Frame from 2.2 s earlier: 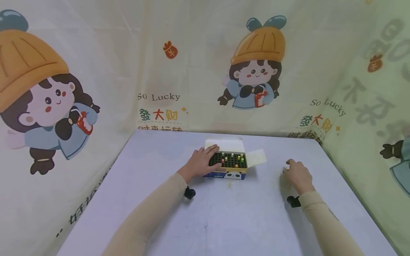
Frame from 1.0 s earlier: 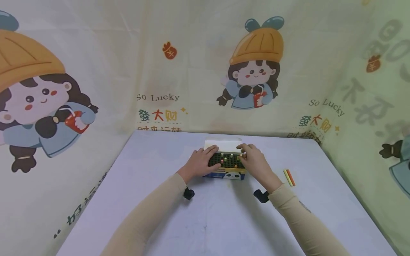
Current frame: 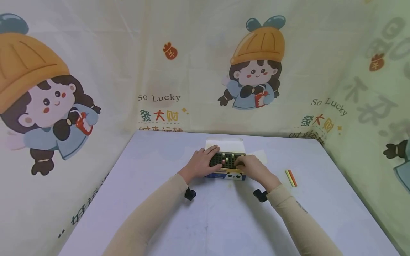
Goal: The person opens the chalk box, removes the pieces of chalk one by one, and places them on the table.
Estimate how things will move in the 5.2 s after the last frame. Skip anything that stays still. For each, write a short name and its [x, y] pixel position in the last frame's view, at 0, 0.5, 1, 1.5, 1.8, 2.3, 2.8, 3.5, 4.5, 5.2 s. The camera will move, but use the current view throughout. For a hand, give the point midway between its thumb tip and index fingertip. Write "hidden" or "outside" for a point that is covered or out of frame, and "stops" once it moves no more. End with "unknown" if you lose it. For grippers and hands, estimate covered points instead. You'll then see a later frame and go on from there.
orange-yellow chalk stick: [237, 166] [237, 166] [237, 166] [236, 166] [237, 166] [237, 164] [237, 162] [253, 150] [276, 169] [280, 167]
right hand: [236, 169] [236, 168] [236, 167] [235, 164] [235, 166] [237, 168] [236, 164] [252, 144] [276, 160] [281, 167]

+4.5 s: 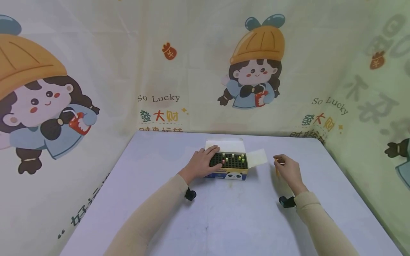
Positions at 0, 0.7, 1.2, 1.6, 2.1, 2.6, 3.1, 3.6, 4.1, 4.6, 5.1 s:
orange-yellow chalk stick: [277, 169] [281, 167] [284, 168] [284, 169] [285, 171] [286, 173] stops
right hand: [276, 160] [282, 167] [286, 168] [286, 169] [286, 163] [261, 141] [239, 161] [239, 160] [239, 160] [240, 159] [241, 156]

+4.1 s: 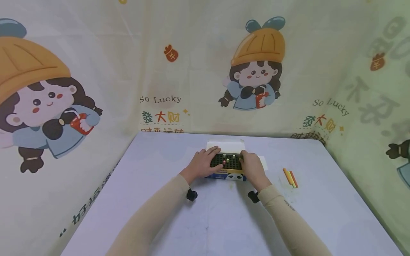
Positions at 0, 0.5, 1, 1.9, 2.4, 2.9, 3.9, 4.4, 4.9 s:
yellow chalk stick: [242, 158] [241, 157] [241, 156] [242, 155] [244, 154] [254, 152] [279, 166] [280, 175] [282, 176]
right hand: [240, 161] [240, 159] [241, 157] [244, 152] [249, 147] [255, 143] [278, 158] [282, 170] [282, 173]

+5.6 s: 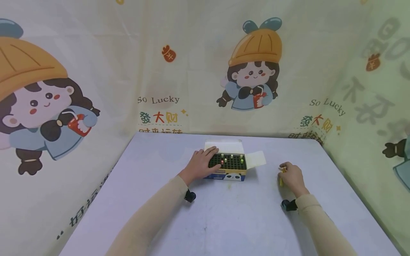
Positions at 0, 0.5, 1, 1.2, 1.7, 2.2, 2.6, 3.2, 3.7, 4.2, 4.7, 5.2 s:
right hand: [283, 172] [283, 172] [270, 146] [255, 144] [219, 161] [220, 164] [221, 164] [221, 163] [221, 162] [221, 161] [222, 159] [222, 157]

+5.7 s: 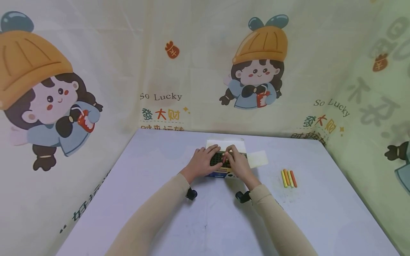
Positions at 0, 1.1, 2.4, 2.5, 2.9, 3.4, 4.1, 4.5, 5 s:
yellow chalk stick: [284, 178] [284, 178] [284, 178] hidden hidden hidden hidden hidden [291, 174]
pink chalk stick: [226, 158] [227, 157] [258, 151] [263, 151] [270, 158] [269, 172] [277, 174] [280, 176] hidden
right hand: [225, 154] [231, 149] [263, 144] [266, 145] [274, 152] [271, 167] [280, 170] [284, 174] [290, 175]

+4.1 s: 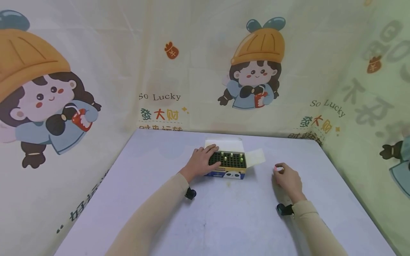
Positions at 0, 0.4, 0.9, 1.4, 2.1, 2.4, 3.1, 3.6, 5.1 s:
pink chalk stick: [275, 173] [278, 175] hidden hidden hidden hidden [288, 180] stops
right hand: [277, 169] [281, 173] [287, 174] [287, 174] [281, 157] [274, 145] [240, 150] [229, 159] [225, 159]

